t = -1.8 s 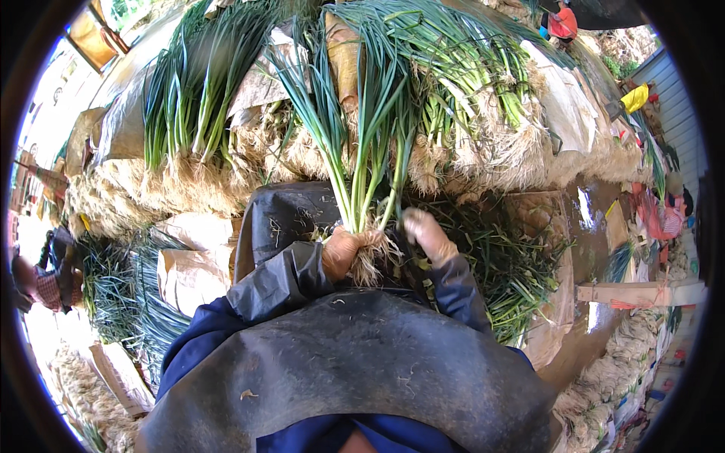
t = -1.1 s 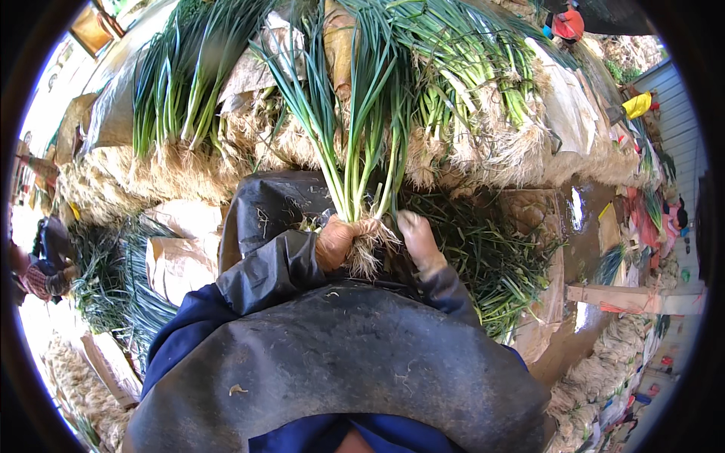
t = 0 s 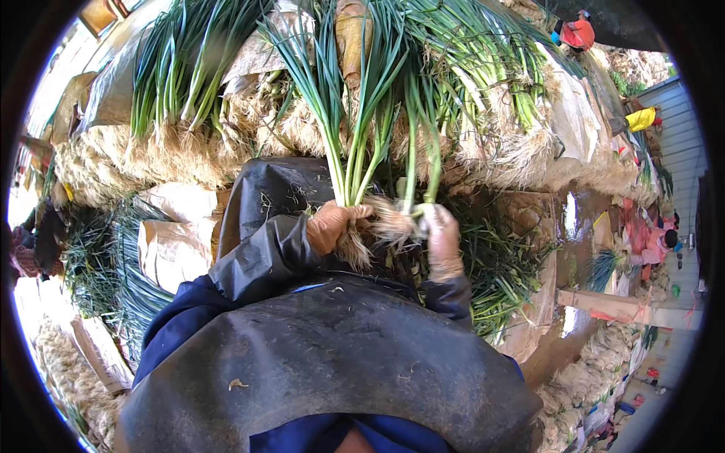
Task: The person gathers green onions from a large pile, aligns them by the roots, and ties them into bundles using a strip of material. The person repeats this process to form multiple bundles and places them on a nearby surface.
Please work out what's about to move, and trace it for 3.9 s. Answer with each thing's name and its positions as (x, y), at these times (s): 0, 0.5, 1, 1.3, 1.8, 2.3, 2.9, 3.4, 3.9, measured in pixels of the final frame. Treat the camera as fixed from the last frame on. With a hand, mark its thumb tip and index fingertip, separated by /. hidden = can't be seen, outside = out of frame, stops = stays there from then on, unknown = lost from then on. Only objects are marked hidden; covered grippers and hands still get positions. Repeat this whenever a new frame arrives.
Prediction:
bunch of peeled green onions: (349, 147) (350, 142) (352, 137) (334, 131) (341, 141) (343, 137) (330, 136) (332, 137) (329, 143)
thin green onion: (411, 159) (401, 157) (392, 152) (420, 132) (419, 146) (419, 146) (419, 146) (397, 149) (378, 155)
left hand: (368, 207)/(374, 209) (371, 197)/(369, 199) (363, 195)/(373, 202) (350, 190)/(370, 190) (364, 196)/(372, 198) (362, 192)/(373, 198) (342, 200)/(354, 206) (355, 220)/(375, 207) (334, 220)/(363, 198)
right hand: (425, 207)/(415, 212) (384, 230)/(387, 232) (375, 201)/(375, 199) (402, 181)/(397, 183) (450, 226)/(454, 229) (380, 242)/(372, 240) (450, 284)/(459, 290) (379, 223)/(372, 224) (444, 194)/(444, 192)

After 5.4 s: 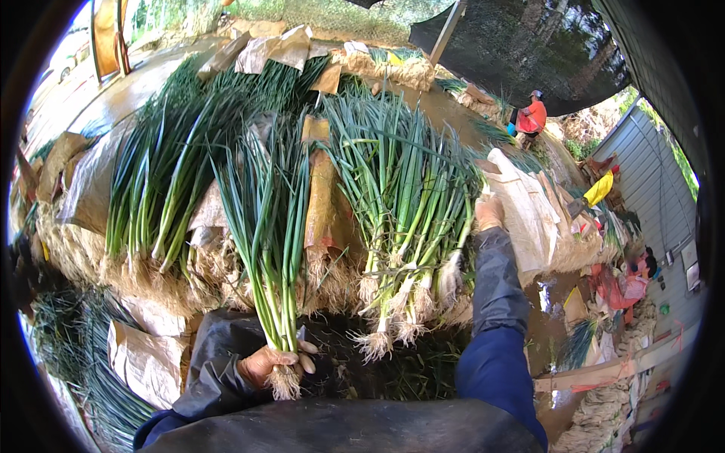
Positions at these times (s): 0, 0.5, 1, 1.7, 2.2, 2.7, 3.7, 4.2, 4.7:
bunch of peeled green onions: (272, 260) (288, 233) (327, 236) (286, 261) (265, 298) (276, 303) (309, 357) (294, 350) (299, 352)
large bunch of unpeeled green onions: (410, 215) (410, 215) (410, 215) (380, 233) (393, 217) stops
thick green onion: hidden hidden hidden hidden (362, 223) (341, 273) (356, 342) (336, 336) (334, 332)
left hand: (294, 358)/(314, 350) (324, 294)/(344, 291) (403, 291)/(403, 288) (316, 315)/(324, 310) (304, 380)/(312, 372) (322, 367)/(328, 366) (338, 414)/(344, 419) (330, 402)/(338, 402) (341, 414)/(337, 406)
right hand: (472, 199)/(482, 199) (467, 227)/(471, 223) (473, 196)/(474, 194) (376, 196)/(392, 155) (413, 276)/(419, 271) (350, 350)/(340, 339) (375, 338)/(351, 335) (383, 406)/(382, 408) (335, 354)/(337, 345)

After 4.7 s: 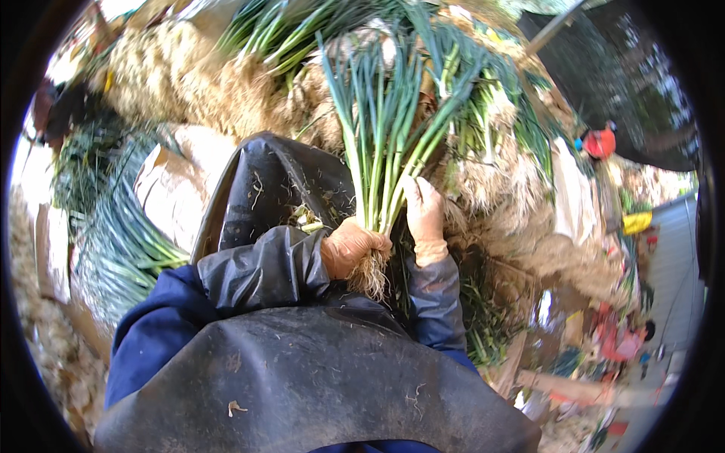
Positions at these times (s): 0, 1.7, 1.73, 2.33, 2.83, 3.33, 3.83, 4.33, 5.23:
bunch of peeled green onions: (379, 164) (366, 157) (366, 160) (378, 169) (374, 165) (376, 161) (373, 156) (377, 162) (374, 163)
left hand: (390, 245)/(389, 235) (371, 220)/(375, 225) (372, 221)/(377, 225) (384, 233)/(391, 236) (383, 231)/(383, 232) (379, 228)/(384, 222) (380, 230)/(385, 221) (386, 240)/(390, 215) (377, 226)/(386, 230)
right hand: (411, 179)/(409, 181) (385, 236)/(387, 239) (390, 247)/(392, 252) (417, 285)/(421, 284) (391, 228)/(393, 232) (392, 211)/(389, 213) (383, 231)/(387, 234) (390, 231)/(394, 232) (446, 248)/(440, 246)

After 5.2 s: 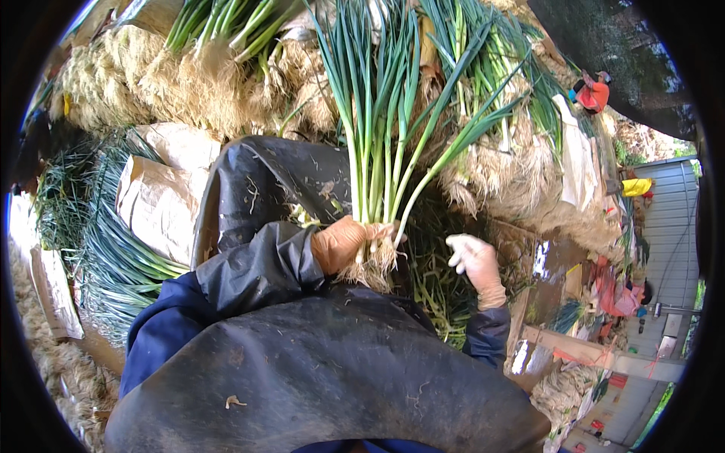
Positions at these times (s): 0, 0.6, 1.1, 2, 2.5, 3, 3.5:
bunch of peeled green onions: (377, 153) (374, 135) (396, 117) outside outside (366, 73) (376, 94)
single green onion: hidden hidden hidden hidden hidden (459, 54) (439, 100)
left hand: (388, 227)/(397, 228) (376, 237)/(383, 233) (359, 229)/(396, 224) (277, 182)/(309, 176) (331, 104)/(362, 106) (367, 151)/(385, 153) (392, 163)/(411, 169)
right hand: (459, 239)/(453, 236) (413, 86)/(418, 91) (499, 118)/(496, 116) outside outside (454, 98)/(468, 98) (427, 160)/(423, 164)

